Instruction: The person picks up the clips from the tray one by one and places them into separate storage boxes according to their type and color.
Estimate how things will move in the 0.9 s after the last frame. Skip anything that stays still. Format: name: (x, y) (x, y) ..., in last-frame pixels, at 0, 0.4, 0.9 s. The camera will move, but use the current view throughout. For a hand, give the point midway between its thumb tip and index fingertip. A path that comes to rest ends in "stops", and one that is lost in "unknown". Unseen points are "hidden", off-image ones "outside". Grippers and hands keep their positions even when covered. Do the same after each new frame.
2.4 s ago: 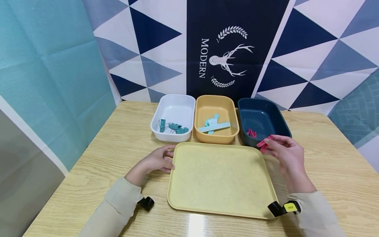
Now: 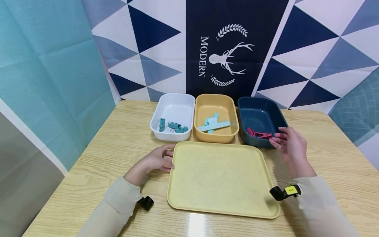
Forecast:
right hand: (287, 126) (286, 131) (282, 137)

